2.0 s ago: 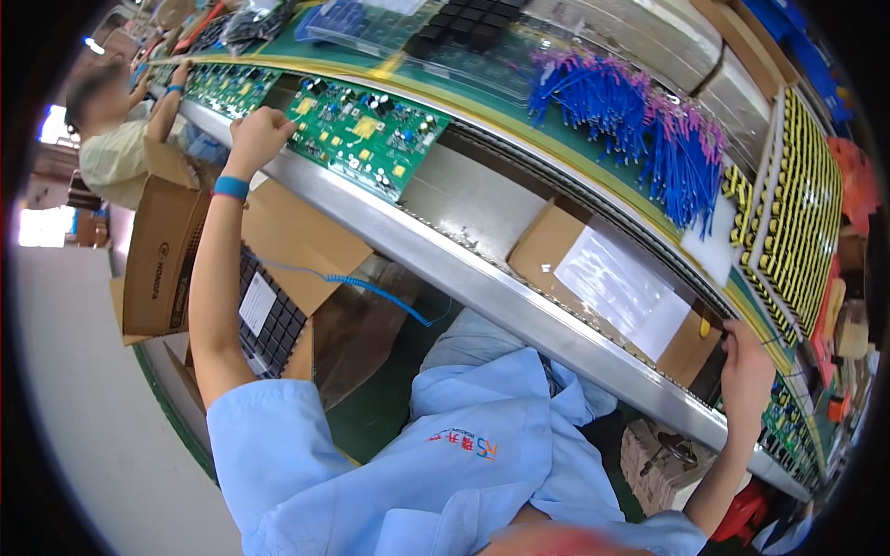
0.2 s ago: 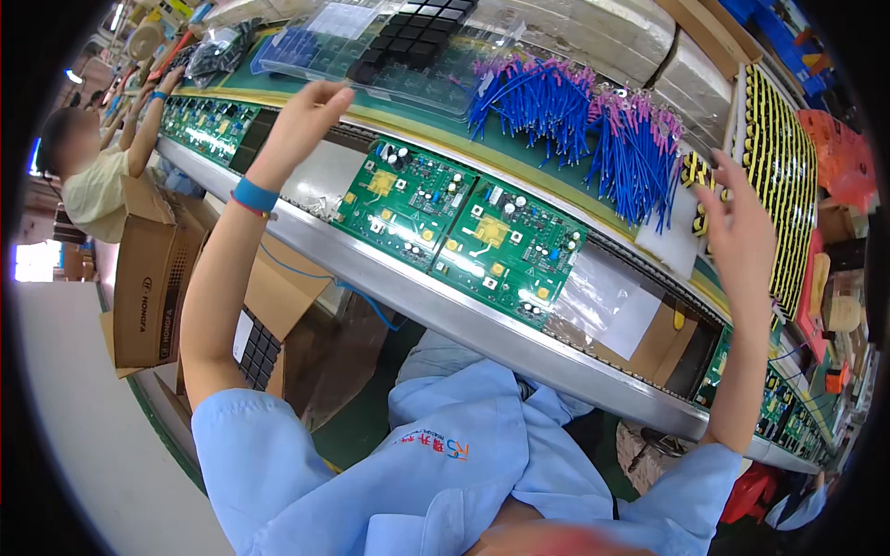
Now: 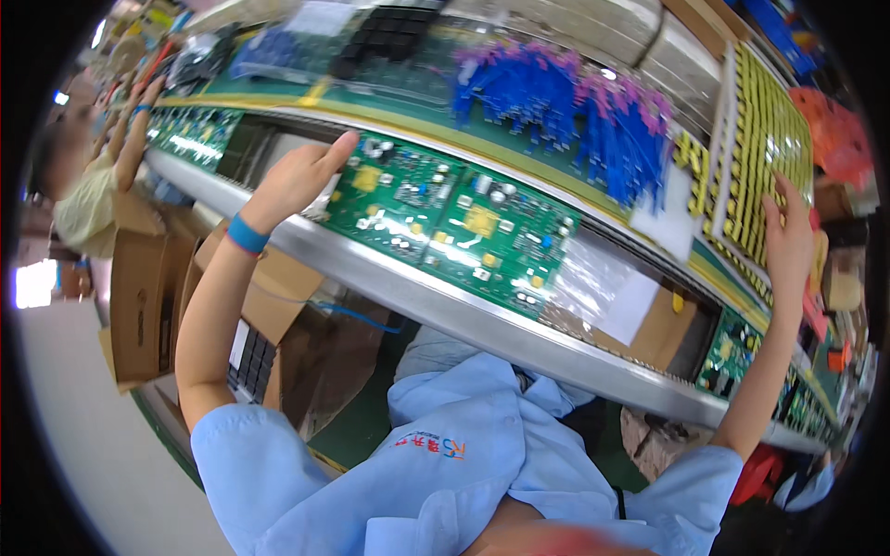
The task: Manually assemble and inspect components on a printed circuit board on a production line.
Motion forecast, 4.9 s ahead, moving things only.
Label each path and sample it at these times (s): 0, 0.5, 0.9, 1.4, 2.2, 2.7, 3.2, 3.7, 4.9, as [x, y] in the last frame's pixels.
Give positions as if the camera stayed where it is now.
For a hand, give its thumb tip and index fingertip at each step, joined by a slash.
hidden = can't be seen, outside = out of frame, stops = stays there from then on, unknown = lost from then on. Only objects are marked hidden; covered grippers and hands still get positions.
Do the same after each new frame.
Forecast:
green circuit board panel: [448, 220] [528, 259] [544, 260] stops
black relay: hidden hidden hidden hidden [689, 230] [649, 274] [575, 304] [567, 309] [567, 309]
black relay: hidden hidden hidden hidden [712, 250] [666, 305] [593, 336] [626, 340] [610, 330]
black relay: hidden hidden hidden hidden [430, 37] [536, 205] [519, 218] [483, 274] [565, 311]
black relay: hidden hidden hidden hidden [404, 53] [497, 196] [474, 206] hidden [441, 229]
left hand: [351, 136]/[330, 168] [438, 203]/[403, 208] [360, 60]/[378, 30] [362, 56]/[381, 13] [405, 27]/[429, 11] [524, 234]/[548, 177] [492, 247]/[523, 194] [465, 286]/[505, 253] [438, 240]/[454, 182]
right hand: [767, 196]/[776, 173] [754, 208]/[763, 182] [521, 82]/[518, 46] [377, 60]/[386, 31] [675, 254]/[675, 201] [645, 298]/[657, 246] [585, 332]/[577, 271] [594, 345]/[597, 300] [604, 349]/[608, 307]

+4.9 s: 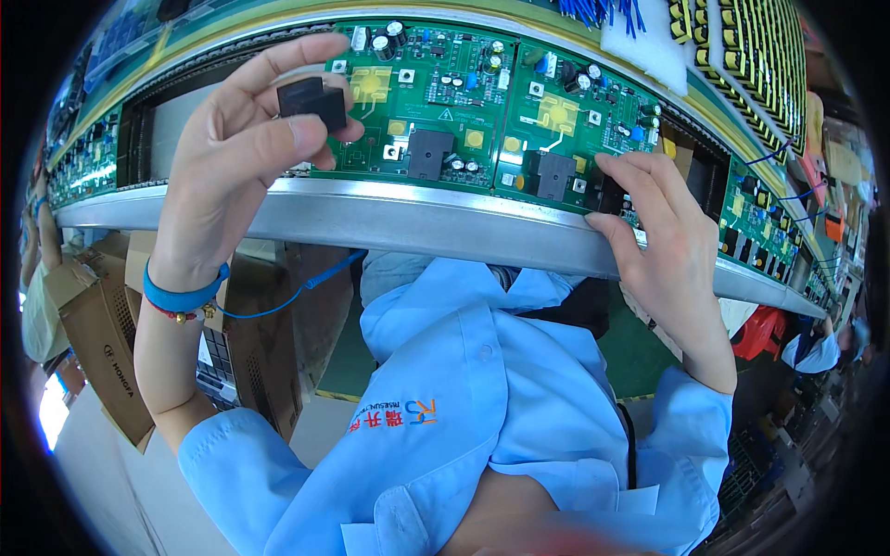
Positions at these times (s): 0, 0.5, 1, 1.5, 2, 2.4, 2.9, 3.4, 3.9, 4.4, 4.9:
green circuit board panel: [503, 114] [503, 114] [503, 114] [496, 116] [589, 139] stops
black relay: [606, 193] [604, 193] [613, 197] [602, 192] [669, 216] stops
black relay: [313, 106] [321, 120] [349, 153] [351, 153] [475, 172] [473, 160] stops
yellow and black transformer: hidden hidden hidden hidden hidden outside outside [710, 126] [684, 143] stops
yellow and black transformer: hidden hidden hidden hidden hidden hidden [701, 3] [719, 52] [731, 104] [736, 163] [734, 181]
blue wire with pink terminal: hidden hidden hidden hidden hidden hidden hidden hidden outside outside [653, 83]
left hand: [312, 124]/[339, 45] [306, 152]/[321, 61] [326, 175]/[360, 122] [327, 183]/[360, 127] [441, 198]/[477, 148] outside unknown
right hand: [605, 220]/[602, 164] [598, 217]/[601, 167] [609, 217]/[608, 168] [627, 194]/[636, 139] outside outside outside [723, 146]/[712, 111] [695, 161]/[698, 131] [710, 164]/[710, 136] [712, 183]/[712, 166]

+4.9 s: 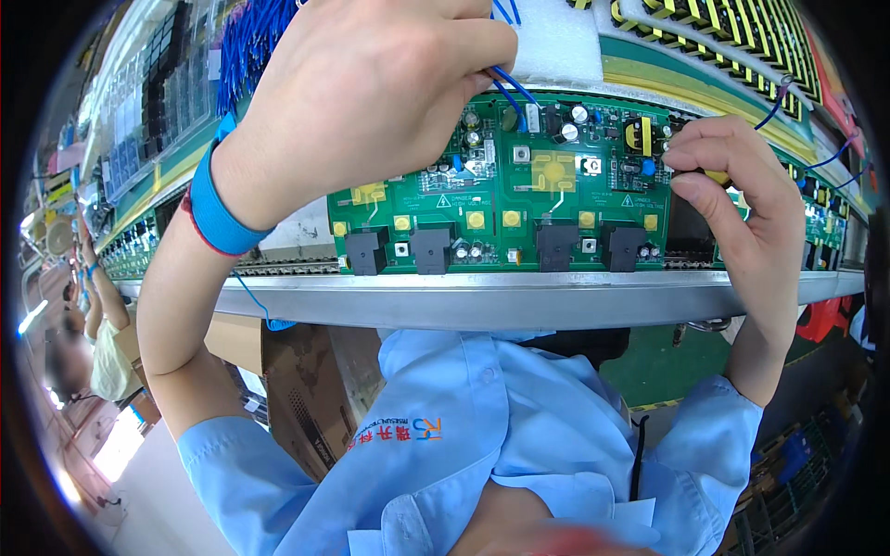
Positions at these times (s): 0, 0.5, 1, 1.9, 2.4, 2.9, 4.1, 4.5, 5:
green circuit board panel: [498, 185] [498, 185] [498, 185] [498, 185] [498, 185] [498, 185] [498, 185] [498, 185] [586, 179]
yellow and black transformer: [715, 175] [723, 166] [718, 167] [718, 170] [724, 158] [707, 146] [507, 122] [502, 119] [544, 125]
blue wire with pink terminal: [512, 100] [543, 123] [545, 131] hidden hidden [492, 6] stops
blue wire with pink terminal: [515, 83] hidden hidden hidden [494, 259] hidden [327, 94] stops
left hand: [450, 80]/[461, 66] [459, 96]/[460, 83] [458, 98]/[449, 93] [465, 110]/[516, 80] [421, 166]/[430, 28] [289, 115]/[280, 112] [310, 186]/[303, 166] [345, 203]/[334, 185] [377, 198]/[380, 180]
right hand: [682, 186]/[678, 162] [696, 184]/[689, 142] [693, 182]/[691, 144] [692, 184]/[690, 147] [709, 178]/[703, 124] [688, 182]/[684, 115] [507, 143]/[430, 90] [502, 140]/[416, 85] [421, 303]/[410, 268]

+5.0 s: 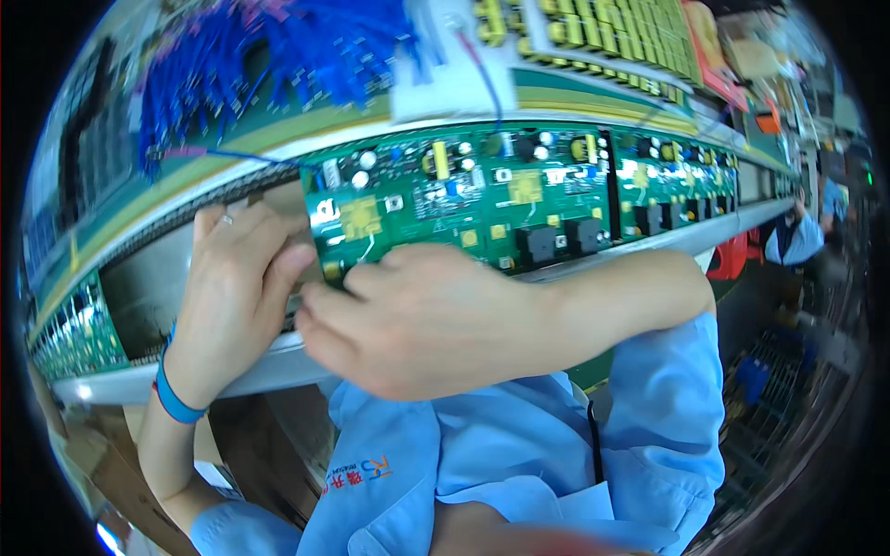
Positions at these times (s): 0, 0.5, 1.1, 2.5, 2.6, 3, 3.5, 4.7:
green circuit board panel: [484, 199] [517, 191] [676, 193] stops
green circuit board panel: [83, 331] [83, 331] [84, 357] [293, 242] stops
black relay: hidden hidden hidden hidden hidden hidden [390, 168] [328, 289]
black relay: hidden hidden hidden hidden hidden hidden [461, 176] [406, 295]
black relay: hidden hidden hidden [75, 141] [86, 120] hidden hidden [195, 247]
left hand: [299, 253]/[298, 235] [330, 249]/[341, 218] [66, 351]/[66, 346] [83, 151]/[78, 136] [85, 129]/[76, 111] [73, 144]/[75, 105] unknown
right hand: [360, 343]/[343, 313] [379, 301]/[380, 290] [600, 180]/[584, 174] [108, 114]/[102, 81] [111, 96]/[104, 70] unknown

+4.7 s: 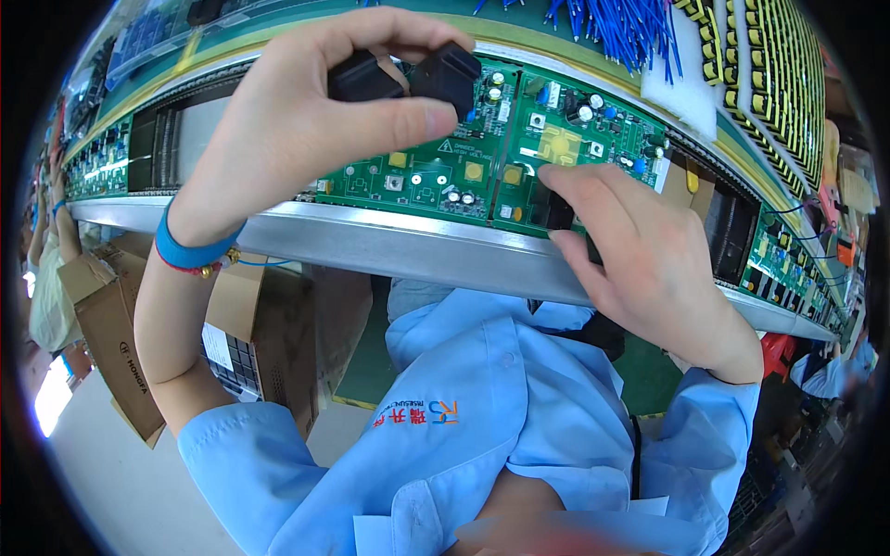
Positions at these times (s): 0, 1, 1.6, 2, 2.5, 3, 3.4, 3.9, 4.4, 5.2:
green circuit board panel: [506, 145] [506, 145] [506, 145] [506, 145] [506, 145] [505, 147] [621, 182] stops
black relay: [553, 204] [648, 240] stops
black relay: [592, 247] [712, 218] [704, 221] [687, 212] [634, 226] [603, 220] [685, 253] stops
black relay: [445, 81] [429, 193] [569, 217] stops
black relay: [364, 79] hidden [296, 147] [350, 180] [355, 179] [358, 179] [514, 203] [500, 200] stops
left hand: [437, 125]/[453, 52] [405, 216]/[451, 160] [350, 196]/[358, 76] [345, 202]/[383, 134] [351, 211]/[369, 145] [356, 212]/[369, 152] [503, 206]/[533, 158] outside outside [697, 99]/[712, 87]
right hand: [573, 237]/[554, 177] [740, 234]/[667, 186] [723, 252]/[678, 193] [724, 224]/[663, 184] [643, 260]/[634, 202] [622, 254]/[614, 183] [763, 81]/[768, 56] [764, 99]/[769, 64] [704, 84]/[702, 67] [706, 196]/[719, 168]

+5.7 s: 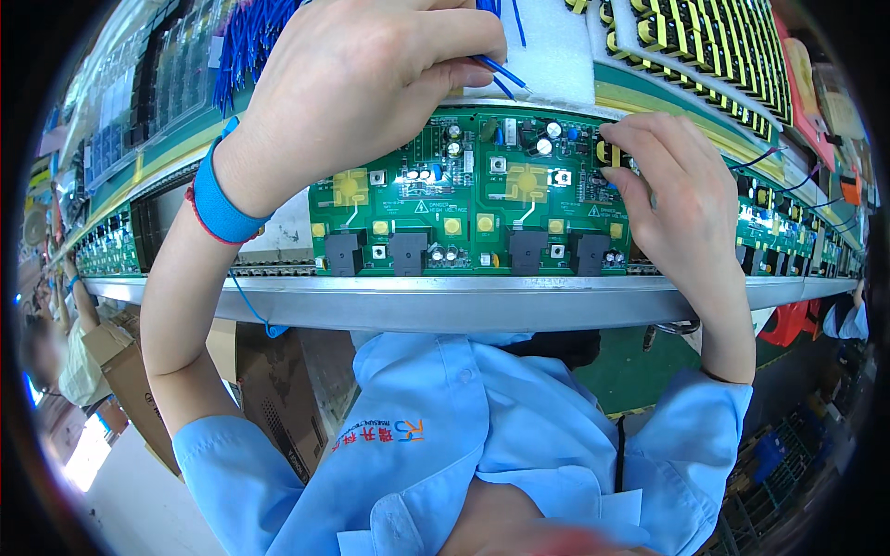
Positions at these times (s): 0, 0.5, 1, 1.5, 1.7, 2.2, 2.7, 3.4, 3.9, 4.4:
yellow and black transformer: hidden hidden hidden outside [537, 7] [441, 145] [434, 145] [426, 141] [442, 134] [453, 129]
blue wire with pink terminal: [501, 86] [502, 134] [475, 97] [434, 50] stops
blue wire with pink terminal: [501, 69] [518, 134] [443, 111] [355, 95] [337, 113] hidden hidden [332, 84] stops
left hand: [461, 78]/[464, 62] [490, 118]/[480, 107] [486, 130]/[488, 117] [306, 144]/[316, 57] [277, 138]/[281, 108] [287, 137]/[275, 138] [298, 146]/[288, 138] [320, 197]/[313, 193] [336, 193]/[314, 192] [329, 181]/[305, 191]
right hand: [619, 175]/[614, 140] [633, 12]/outside [590, 7]/[590, 5] [599, 3]/outside [565, 26]/outside [478, 164]/[431, 124] [465, 161]/[423, 126] [454, 153]/[408, 120] [464, 144]/[435, 121] [473, 143]/[454, 111]

